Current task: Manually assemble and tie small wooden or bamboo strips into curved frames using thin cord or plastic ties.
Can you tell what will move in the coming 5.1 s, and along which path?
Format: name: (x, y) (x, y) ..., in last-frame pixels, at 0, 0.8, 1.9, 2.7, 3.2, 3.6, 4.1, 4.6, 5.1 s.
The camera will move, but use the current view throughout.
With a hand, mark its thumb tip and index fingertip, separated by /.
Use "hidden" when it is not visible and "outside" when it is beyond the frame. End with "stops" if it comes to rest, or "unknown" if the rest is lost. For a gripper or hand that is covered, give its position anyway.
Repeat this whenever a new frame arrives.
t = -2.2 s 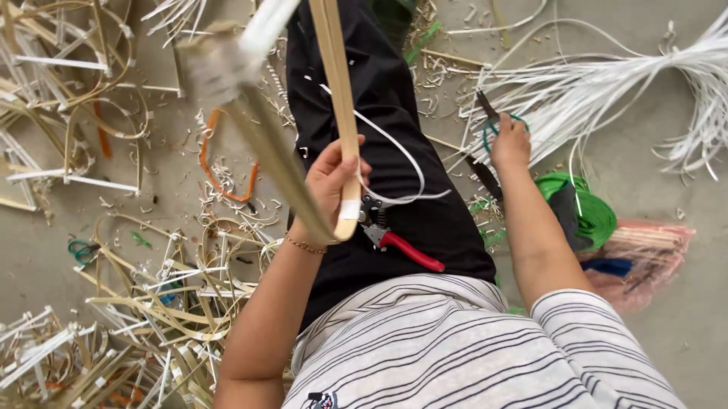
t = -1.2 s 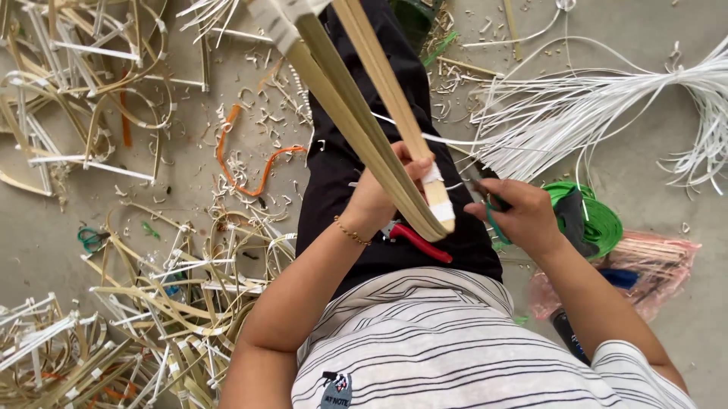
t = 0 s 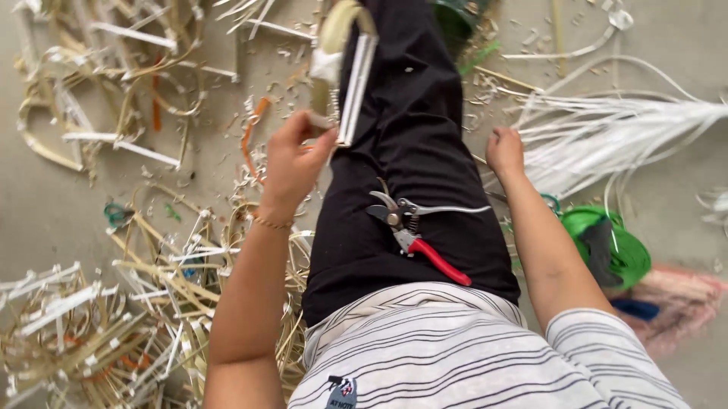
U-shaped bamboo frame with white crossbars: (341, 74) (387, 95) (419, 171) (403, 183) (346, 200) (343, 198) (393, 189) (402, 254) (397, 268)
white plastic tying strip: hidden (551, 90) (496, 152) (479, 177) (533, 170) (544, 144) (570, 137) (450, 135) (408, 173)
left hand: (335, 134)/(330, 128) (392, 140)/(385, 132) (415, 204)/(416, 197) (412, 211)/(418, 210) (333, 224)/(334, 225) (333, 210)/(336, 207) (335, 211)/(355, 219) (366, 252)/(374, 255) (383, 270)/(379, 277)
right hand: (490, 135)/(494, 129) (529, 111)/(532, 92) (444, 197)/(428, 193) (476, 176)/(464, 167) (653, 140)/(637, 136) outside/(708, 135) (569, 145)/(569, 138) (445, 218)/(446, 213) (408, 244)/(410, 239)

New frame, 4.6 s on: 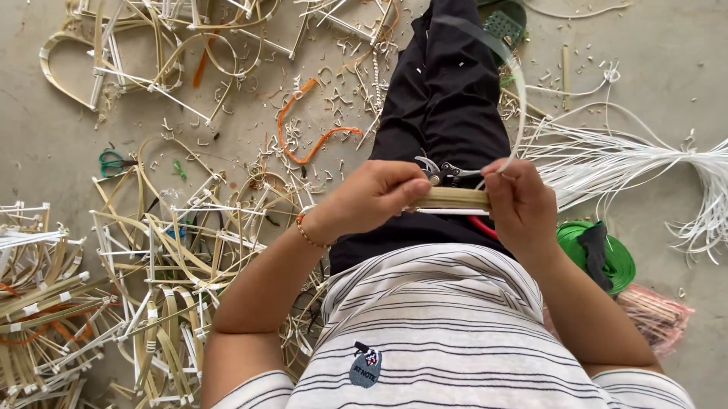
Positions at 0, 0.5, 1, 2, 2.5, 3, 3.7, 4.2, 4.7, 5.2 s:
U-shaped bamboo frame with white crossbars: (449, 200) (442, 213) (448, 203) (442, 203) (446, 192) (448, 216) (450, 208) (448, 206) (452, 178) (443, 184)
white plastic tying strip: (520, 97) (475, 124) (472, 95) (459, 98) (459, 98) (456, 116) (474, 115) (467, 102) (627, 180) (458, 293)
left hand: (424, 186)/(423, 197) (433, 208)/(419, 221) (434, 204)/(426, 217) (441, 219)/(419, 207) (447, 210)/(426, 199) (429, 226)/(420, 238) (429, 210)/(414, 228) (430, 202)/(410, 227) (432, 188)/(427, 164) (433, 200)/(425, 176)
right hand: (495, 173)/(495, 171) (457, 191)/(460, 187) (467, 165)/(467, 164) (455, 171)/(455, 171) (450, 159)/(450, 160) (462, 178)/(460, 178) (460, 170)/(461, 172) (459, 168)/(461, 170) (495, 198)/(505, 195) (434, 202)/(445, 217)

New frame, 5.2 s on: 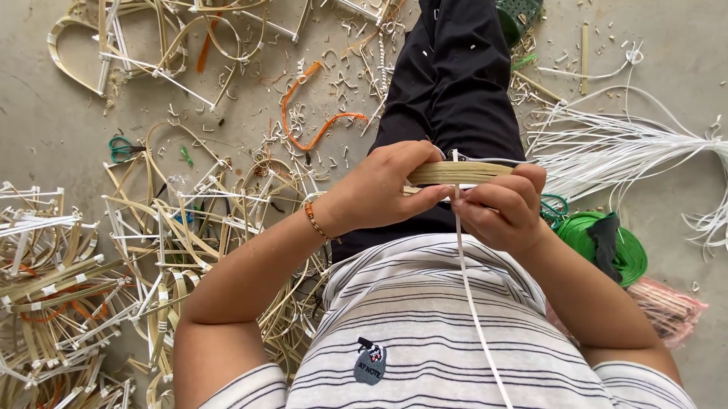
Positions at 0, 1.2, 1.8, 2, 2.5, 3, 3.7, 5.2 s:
U-shaped bamboo frame with white crossbars: (457, 175) (485, 199) (469, 181) (473, 182) (489, 196) (482, 201) (481, 197) (469, 188)
white plastic tying strip: (469, 290) (469, 97) (451, 204) (442, 233) (510, 94) (461, 103) (504, 148) (476, 93)
left hand: (446, 192)/(437, 166) (456, 213)/(463, 186) (453, 188)/(457, 167) (457, 186)/(461, 166) (457, 214)/(465, 183) (448, 211)/(459, 184) (453, 210)/(465, 186) (436, 199)/(469, 166)
right hand: (446, 194)/(458, 211) (453, 165)/(462, 177) (468, 199)/(458, 205) (445, 232)/(453, 227) (484, 132)/(486, 148) (458, 180)/(455, 191) (490, 166)/(492, 172) (458, 153)/(457, 162)

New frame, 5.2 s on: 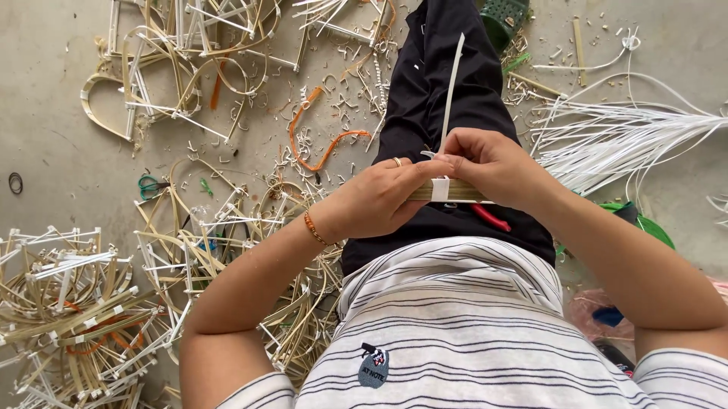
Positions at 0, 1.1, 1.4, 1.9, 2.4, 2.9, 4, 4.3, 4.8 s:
U-shaped bamboo frame with white crossbars: (455, 191) (462, 121) (468, 123) (478, 127) (471, 117) (422, 104) (317, 121) (293, 119) (360, 90)
teal-handled scissors: (562, 203) (562, 203) (562, 203) (562, 203) (562, 203) (562, 203) (562, 203) (562, 203) (556, 218)
white plastic tying strip: (450, 102) (417, 149) (430, 148) (441, 126) (437, 131) (433, 147) (411, 183) (408, 208) (447, 208)
left hand: (424, 205)/(449, 170) (413, 160)/(429, 149) (415, 154)/(435, 153) (416, 153)/(437, 155) (417, 154)/(435, 157) (414, 162)/(427, 161) (379, 138)/(393, 132) (390, 143)/(397, 143) (437, 143)/(449, 146)
right hand: (442, 159)/(444, 168) (469, 147)/(458, 145) (448, 131)/(452, 128) (435, 128)/(450, 126) (434, 144)/(444, 140) (439, 172)/(434, 161) (461, 217)/(462, 163) (588, 155)/(601, 143) (555, 229)/(555, 210)

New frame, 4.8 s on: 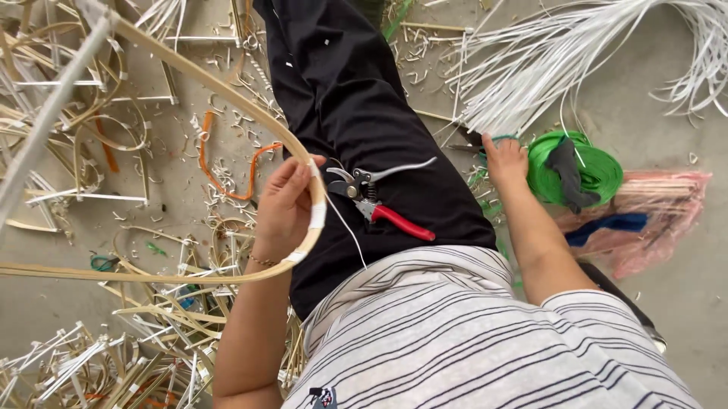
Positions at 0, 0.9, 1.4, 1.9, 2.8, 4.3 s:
U-shaped bamboo frame with white crossbars: (182, 159) (270, 141) (351, 114) (333, 177) (352, 193) (313, 319)
teal-handled scissors: (487, 145) (432, 153) (480, 131) stops
red-handled pruning shears: (375, 207) (375, 207) (375, 207) (375, 207) (375, 207) (410, 212)
white plastic tying strip: (344, 225) (375, 173) hidden hidden hidden hidden
left hand: (302, 166)/(317, 162) (335, 163)/(337, 152) (313, 177)/(290, 147) (237, 182)/(215, 166) (243, 215)/(248, 184) (306, 219)/(317, 202)
right hand: (493, 153)/(486, 133) (415, 168)/(422, 130) (429, 120)/(400, 82) (390, 181)/(375, 143) (421, 192)/(404, 155) (424, 257)/(397, 206)

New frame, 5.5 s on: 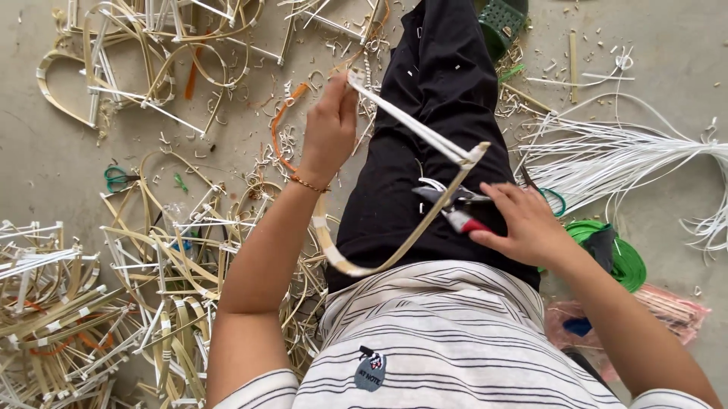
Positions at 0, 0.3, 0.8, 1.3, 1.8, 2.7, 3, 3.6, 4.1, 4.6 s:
U-shaped bamboo frame with white crossbars: (392, 182) (414, 162) (410, 240) (405, 270) (400, 236) (453, 114) (446, 123) hidden hidden hidden
U-shaped bamboo frame with white crossbars: hidden hidden hidden hidden hidden hidden hidden (319, 242) (318, 246) (408, 98)
left hand: (354, 97)/(356, 73) (370, 104)/(368, 66) (451, 184)/(457, 191) (451, 189)/(442, 200) (448, 171)/(454, 183) (380, 95)/(380, 70) (377, 129)/(383, 110) (308, 200)/(298, 205) (292, 221)/(292, 221) (335, 168)/(330, 156)
right hand: (482, 235)/(489, 181) (480, 171)/(500, 128) (480, 175)/(510, 128) (480, 184)/(500, 155) (480, 173)/(498, 129) (509, 183)/(512, 144) (527, 161)/(519, 132) (568, 160)/(564, 147) (560, 171)/(550, 160) (521, 180)/(492, 161)

